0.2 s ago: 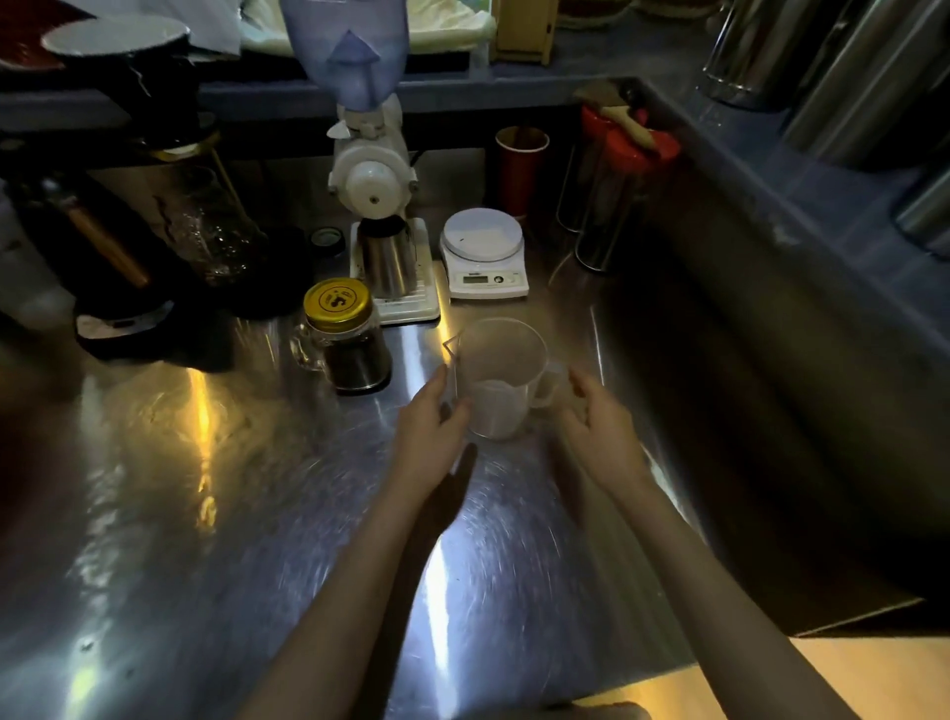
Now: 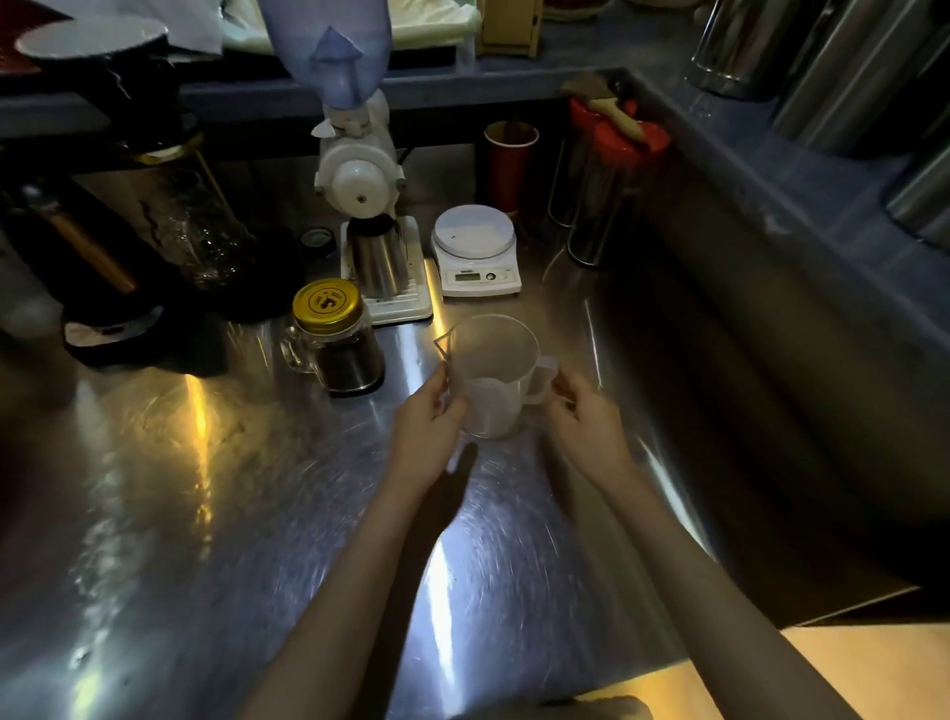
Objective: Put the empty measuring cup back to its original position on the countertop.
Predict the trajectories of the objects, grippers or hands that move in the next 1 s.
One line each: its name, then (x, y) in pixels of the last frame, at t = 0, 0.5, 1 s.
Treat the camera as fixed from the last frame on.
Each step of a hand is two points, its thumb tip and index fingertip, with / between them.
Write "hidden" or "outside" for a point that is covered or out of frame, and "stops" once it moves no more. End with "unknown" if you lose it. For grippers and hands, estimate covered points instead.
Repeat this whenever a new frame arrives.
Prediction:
clear plastic measuring cup: (493, 374) (452, 318) (436, 328)
left hand: (465, 392)/(461, 355) (433, 333)/(424, 299) (419, 353)/(410, 318)
right hand: (545, 391)/(542, 362) (502, 316)/(493, 301) (479, 332)/(478, 331)

